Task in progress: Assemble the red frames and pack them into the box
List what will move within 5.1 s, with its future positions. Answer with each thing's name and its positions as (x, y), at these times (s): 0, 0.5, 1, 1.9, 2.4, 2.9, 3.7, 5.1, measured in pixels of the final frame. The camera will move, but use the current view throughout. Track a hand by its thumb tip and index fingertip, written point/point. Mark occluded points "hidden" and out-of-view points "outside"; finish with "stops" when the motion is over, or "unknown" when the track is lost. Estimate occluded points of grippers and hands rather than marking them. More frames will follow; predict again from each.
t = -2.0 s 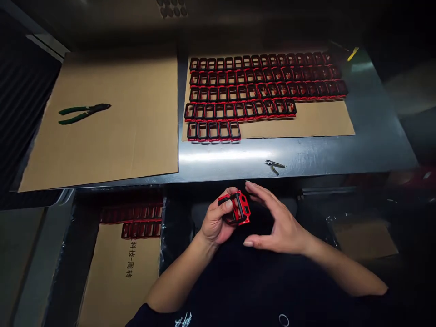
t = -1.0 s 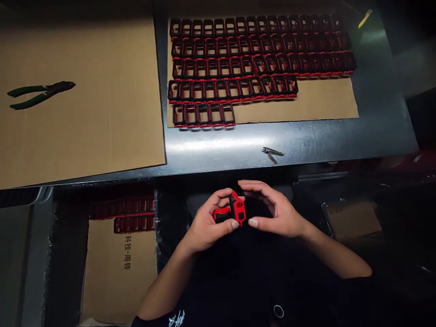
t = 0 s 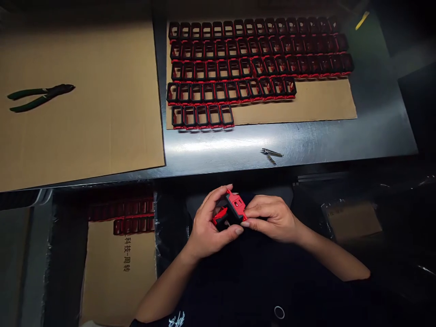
red and black plastic frame: (236, 206) (233, 208) (238, 208) (242, 214) (243, 207) (224, 215) (235, 226) (232, 224)
red and black plastic frame: (220, 218) (218, 218) (224, 218) (226, 224) (224, 212) (213, 220) (222, 236) (218, 231)
left hand: (239, 227)/(227, 188) (241, 223)/(221, 189) (239, 219)/(225, 193) (255, 232)/(221, 203) (255, 228)/(220, 183) (234, 236)/(215, 197) (241, 233)/(230, 215) (242, 237)/(222, 204)
right hand: (242, 224)/(238, 224) (245, 219)/(238, 222) (235, 219)/(234, 207) (245, 210)/(235, 203) (247, 208)/(236, 202) (238, 217)/(228, 207) (240, 222)/(232, 229) (249, 208)/(239, 205)

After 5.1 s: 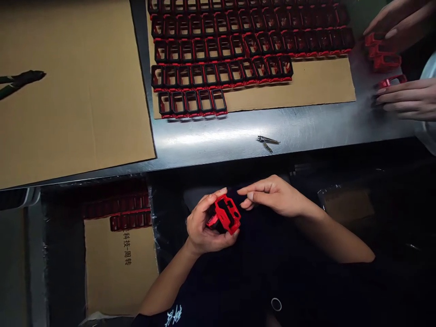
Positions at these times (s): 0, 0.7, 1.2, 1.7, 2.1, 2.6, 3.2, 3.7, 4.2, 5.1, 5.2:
red and black plastic frame: (228, 214) (233, 212) (224, 204) (225, 195) (225, 195) (226, 195) (195, 213) (102, 230) (104, 226) stops
red and black plastic frame: (214, 222) (218, 220) (211, 213) (212, 206) (208, 205) (208, 203) (174, 227) (189, 212) (208, 195) (234, 193) (234, 192)
left hand: (238, 227)/(217, 194) (241, 223)/(224, 195) (233, 228)/(212, 187) (233, 215)/(211, 181) (227, 214)/(210, 182) (225, 205)/(215, 182) (176, 230)/(175, 214) (100, 228)/(98, 230) (186, 190)/(202, 178) (236, 213)/(233, 169) (237, 212)/(233, 169)
right hand: (245, 198)/(235, 195) (246, 216)/(243, 226) (233, 222)/(223, 214) (230, 215)/(223, 200) (231, 212)/(226, 198) (234, 209)/(230, 199) (205, 223)/(195, 214) (211, 204)/(210, 199) (209, 216)/(210, 199) (235, 205)/(237, 204) (235, 204)/(236, 203)

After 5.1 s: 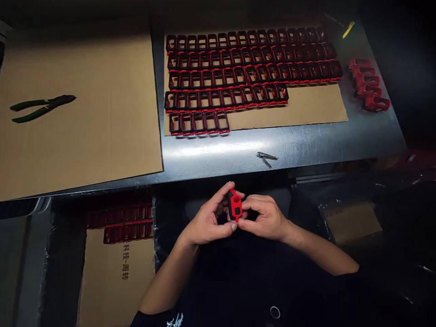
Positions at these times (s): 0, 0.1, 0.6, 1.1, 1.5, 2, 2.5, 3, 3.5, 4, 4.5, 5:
red and black plastic frame: (235, 205) (235, 204) (234, 206) (235, 208) (237, 211) (239, 208) (233, 204) (232, 207) (230, 210) (234, 214) (234, 211) (221, 216)
left hand: (237, 226)/(234, 182) (238, 225)/(235, 182) (239, 224)/(233, 184) (241, 226)/(235, 185) (241, 231)/(237, 188) (231, 218)/(237, 188) (239, 224)/(228, 186) (240, 223)/(224, 189) (238, 216)/(206, 206) (238, 219)/(198, 217) (239, 224)/(229, 190) (234, 240)/(215, 200)
right hand: (236, 217)/(237, 216) (236, 217)/(237, 215) (236, 219)/(237, 216) (237, 220)/(237, 218) (248, 220)/(240, 212) (241, 215)/(236, 215) (235, 225)/(233, 223) (236, 222)/(232, 225) (231, 221)/(227, 203) (236, 217)/(228, 206) (227, 221)/(230, 215) (229, 215)/(227, 210)

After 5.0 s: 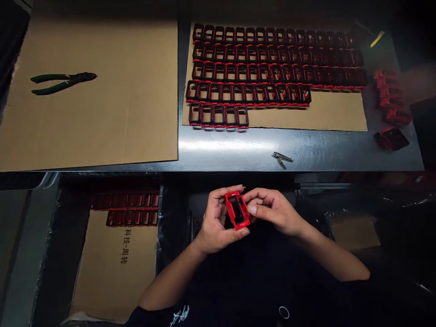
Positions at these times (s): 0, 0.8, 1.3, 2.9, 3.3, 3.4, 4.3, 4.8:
left hand: (249, 234)/(232, 193) (249, 227)/(233, 188) (248, 225)/(230, 189) unknown
right hand: (246, 210)/(241, 205) (246, 210)/(244, 204) (239, 214)/(236, 203) (253, 198)/(249, 197) (258, 136)/(252, 127) (246, 128)/(242, 120) (233, 123)/(234, 119) (241, 111)/(246, 108)

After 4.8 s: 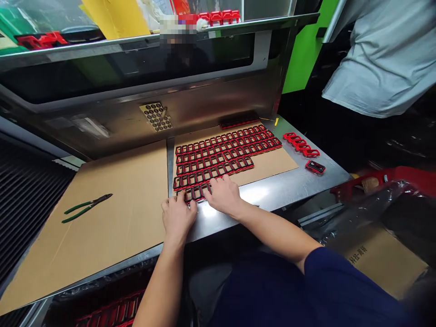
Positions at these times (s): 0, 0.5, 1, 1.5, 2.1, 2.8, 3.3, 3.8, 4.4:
medium row of red frames: (215, 173) (215, 173) (215, 173) (216, 173) (214, 173) (214, 172) (229, 161) (254, 173) (244, 176)
left hand: (192, 200)/(186, 191) (201, 199)/(192, 196) (195, 201)/(186, 194) (189, 177)/(182, 178) (203, 171)/(186, 171) (202, 175)/(185, 170) (221, 165)/(200, 159) (247, 175)/(231, 170) (226, 191)/(222, 164)
right hand: (207, 189)/(212, 185) (203, 189)/(209, 181) (198, 191)/(203, 186) (241, 162)/(247, 158) (224, 167)/(239, 157) (222, 170)/(238, 157) (241, 161)/(261, 146) (266, 168)/(282, 156) (264, 170)/(279, 157)

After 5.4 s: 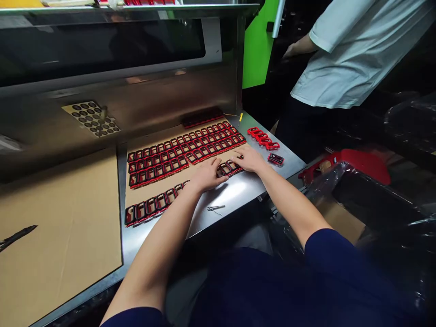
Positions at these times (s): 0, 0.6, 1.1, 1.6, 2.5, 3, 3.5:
long row of red frames: (191, 158) (190, 159) (191, 160) (193, 168) (193, 172) stops
long row of red frames: (187, 148) (187, 148) (187, 148) (187, 148) (185, 150) (184, 150) (186, 157)
left hand: (226, 177)/(222, 161) (147, 168)/(134, 172) (153, 174)/(138, 176) unknown
right hand: (233, 157)/(235, 150) (231, 140)/(237, 137) (224, 144)/(233, 140) (227, 152)/(235, 147) (226, 140)/(236, 135) (217, 136)/(231, 128) (219, 144)/(230, 135)

